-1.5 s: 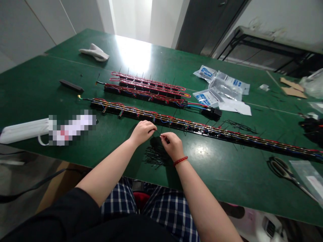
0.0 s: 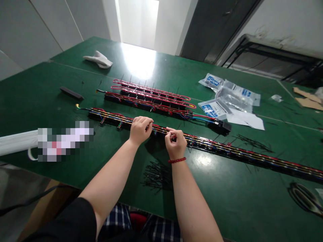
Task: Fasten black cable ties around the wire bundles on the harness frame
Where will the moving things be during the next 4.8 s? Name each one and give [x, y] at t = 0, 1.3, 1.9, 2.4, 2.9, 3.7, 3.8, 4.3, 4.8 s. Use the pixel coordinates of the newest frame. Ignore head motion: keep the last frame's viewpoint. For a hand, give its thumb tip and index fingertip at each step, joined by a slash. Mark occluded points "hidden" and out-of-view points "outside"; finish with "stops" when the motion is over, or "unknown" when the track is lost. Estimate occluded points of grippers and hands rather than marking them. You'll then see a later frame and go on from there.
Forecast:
black cable tie: [166, 132] [164, 136] [159, 136] [157, 134] [157, 133] [158, 129] stops
left hand: [151, 122]/[153, 121] [153, 124]/[155, 125] [153, 124]/[155, 125] [154, 124]/[156, 125] [154, 125]/[157, 125] [155, 123]/[158, 125] [155, 123]/[158, 125] [156, 124]/[159, 126] [156, 125]/[160, 127]
right hand: [170, 133]/[169, 134] [166, 134]/[163, 132] [162, 135]/[160, 135] [160, 134]/[158, 135] [160, 133]/[158, 134] [160, 130]/[158, 129] stops

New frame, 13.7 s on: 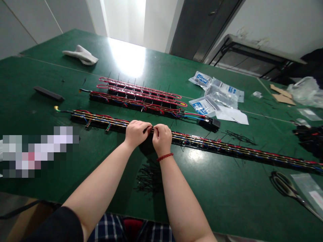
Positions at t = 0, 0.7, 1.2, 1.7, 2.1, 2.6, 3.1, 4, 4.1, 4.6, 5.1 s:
left hand: [150, 127]/[151, 127] [150, 126]/[151, 126] [149, 124]/[151, 126] [148, 123]/[149, 125] [146, 122]/[148, 119] [140, 124]/[143, 123] [147, 126]/[147, 124] stops

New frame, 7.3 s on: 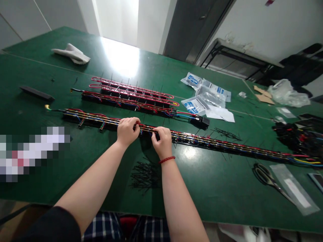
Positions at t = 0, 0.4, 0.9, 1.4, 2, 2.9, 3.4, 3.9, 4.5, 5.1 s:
black cable tie: hidden hidden hidden hidden hidden [145, 156] [142, 150] [141, 149] stops
left hand: [137, 125]/[140, 123] [135, 128]/[139, 127] [131, 139]/[125, 145] [133, 141]/[126, 147] [137, 144]/[134, 149] [143, 155]/[145, 154] [141, 150]/[143, 149] [141, 149]/[142, 148] stops
right hand: [154, 133]/[153, 131] [156, 142]/[155, 142] stops

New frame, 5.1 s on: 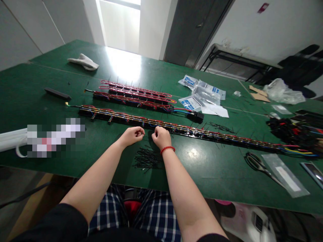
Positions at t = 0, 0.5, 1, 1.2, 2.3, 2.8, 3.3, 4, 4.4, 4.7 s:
black cable tie: [143, 135] [143, 135] [143, 135] [143, 135] [144, 134] [149, 138] [150, 137] [150, 137] [148, 134] [146, 134]
right hand: [155, 133]/[155, 134] [155, 133]/[155, 134] [155, 133]/[155, 134] [155, 133]/[155, 134] [156, 133]/[156, 134] [184, 110]/[182, 106] [188, 113]/[188, 112] [190, 114]/[188, 108] [154, 132]/[153, 132] [147, 135]/[146, 136]

